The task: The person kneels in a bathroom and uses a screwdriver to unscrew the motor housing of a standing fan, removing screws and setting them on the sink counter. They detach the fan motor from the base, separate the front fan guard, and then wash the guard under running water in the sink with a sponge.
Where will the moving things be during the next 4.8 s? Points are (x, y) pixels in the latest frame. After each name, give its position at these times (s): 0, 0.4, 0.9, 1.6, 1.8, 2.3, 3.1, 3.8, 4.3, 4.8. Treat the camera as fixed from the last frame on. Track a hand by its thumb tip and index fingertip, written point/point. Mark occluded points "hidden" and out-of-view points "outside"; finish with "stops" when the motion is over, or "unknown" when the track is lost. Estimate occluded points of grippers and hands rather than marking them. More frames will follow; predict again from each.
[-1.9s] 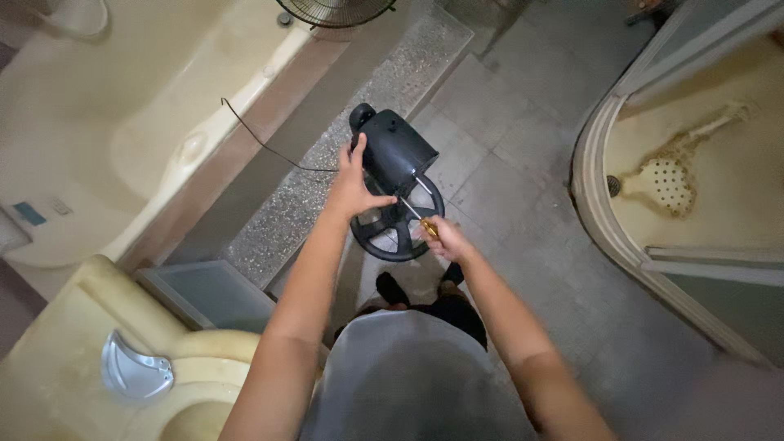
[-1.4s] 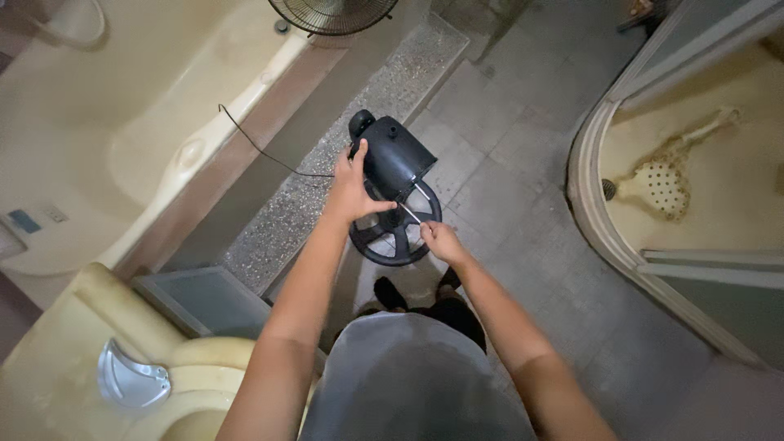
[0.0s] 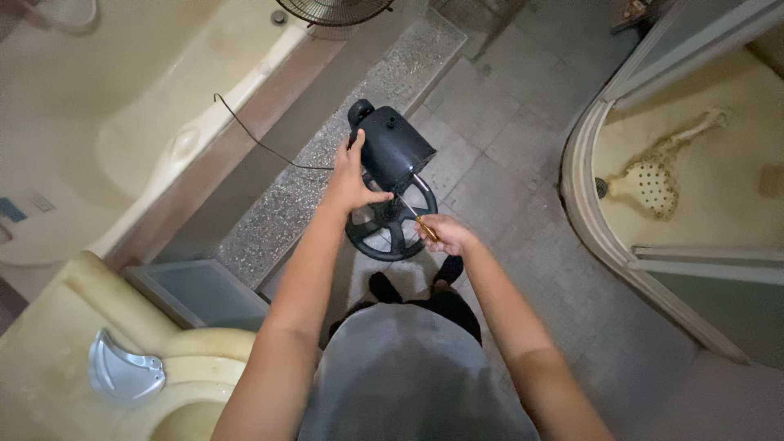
left hand: (389, 199)/(359, 129) (390, 198)/(359, 128) (390, 199)/(358, 128) (391, 201)/(360, 131) (390, 202)/(359, 131) (389, 203)/(359, 132) (390, 202)/(358, 132) (390, 200)/(358, 129) (392, 200)/(359, 126) (356, 172)/(367, 176)
right hand: (416, 213)/(412, 226) (417, 214)/(416, 222) (416, 221)/(424, 224) (419, 219)/(409, 230) (417, 219)/(412, 229) (415, 224)/(422, 219) (418, 214)/(422, 212) (417, 210)/(416, 218) (414, 217)/(426, 214) (415, 215)/(408, 224)

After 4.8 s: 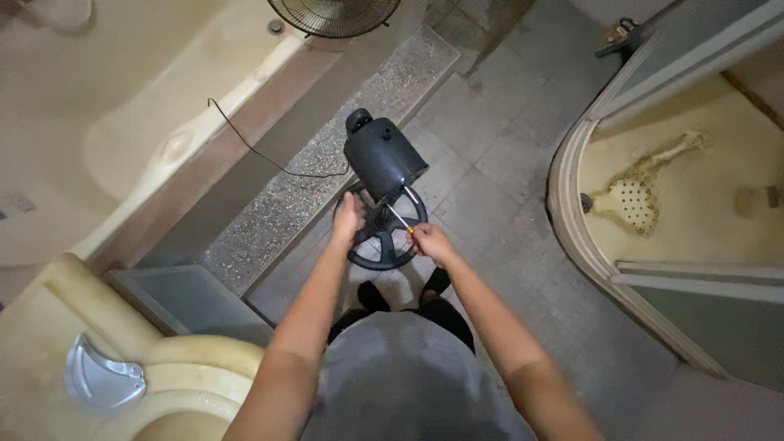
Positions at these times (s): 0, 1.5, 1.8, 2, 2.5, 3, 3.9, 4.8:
left hand: (349, 181)/(360, 185) (368, 186)/(398, 194) (374, 188)/(403, 191) (373, 188)/(401, 192) (373, 190)/(399, 191) (369, 189)/(397, 191) (375, 198)/(397, 191) (380, 198)/(398, 191)
right hand: (407, 224)/(399, 233) (409, 225)/(400, 237) (402, 228)/(398, 232) (400, 231)/(403, 230) (408, 219)/(399, 231) (400, 226)/(396, 231) (399, 225)/(396, 238) (394, 236)/(406, 229)

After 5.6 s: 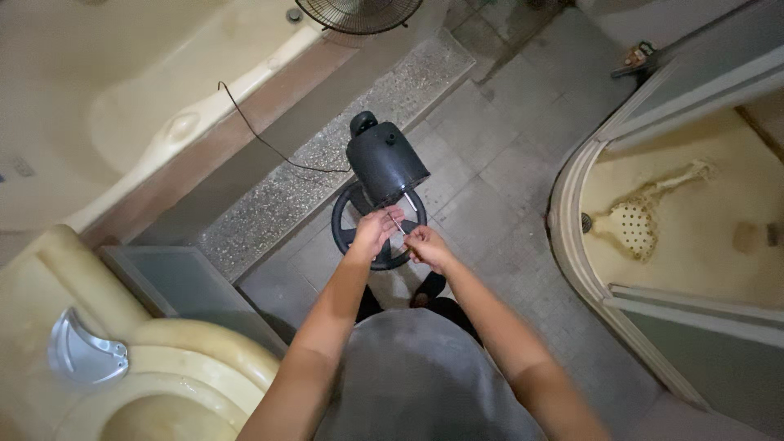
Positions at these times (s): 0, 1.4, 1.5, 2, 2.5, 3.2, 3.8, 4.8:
yellow-handled screwdriver: (407, 235) (403, 284) (395, 302) (340, 440) outside outside outside outside
small metal screw: (391, 214) (390, 283) (384, 305) (339, 426) outside outside outside hidden
left hand: (390, 200)/(403, 198) (395, 286)/(401, 280) (387, 307)/(392, 298) (345, 426)/(343, 417) outside outside outside outside
right hand: (397, 231)/(403, 235) (401, 291)/(393, 291) (394, 308)/(386, 309) outside outside outside outside outside

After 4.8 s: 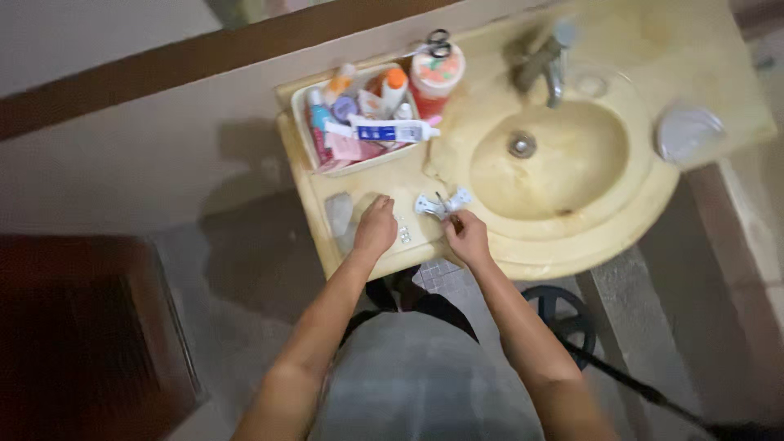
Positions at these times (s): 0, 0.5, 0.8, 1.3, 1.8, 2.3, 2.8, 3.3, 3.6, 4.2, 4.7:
yellow-handled screwdriver: (451, 216) (533, 302) (574, 355) outside outside outside outside outside outside outside outside
left hand: (390, 218)/(392, 203) (504, 287)/(516, 280) (566, 332)/(575, 329) (654, 438)/(666, 439) outside outside outside outside outside (709, 434)/outside (714, 436)/outside
right hand: (446, 222)/(449, 219) (524, 305)/(521, 302) (569, 351)/(564, 353) outside outside outside outside outside outside outside/(660, 439) outside/(659, 440)

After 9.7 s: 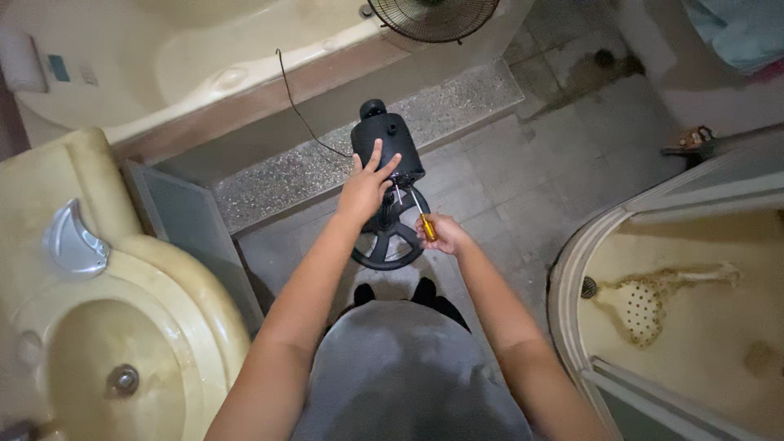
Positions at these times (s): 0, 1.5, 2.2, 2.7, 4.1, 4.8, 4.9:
left hand: (392, 183)/(402, 154) (393, 185)/(402, 156) (392, 185)/(402, 157) (392, 185)/(401, 156) (354, 185)/(341, 160) (406, 177)/(424, 174) (407, 176)/(424, 173)

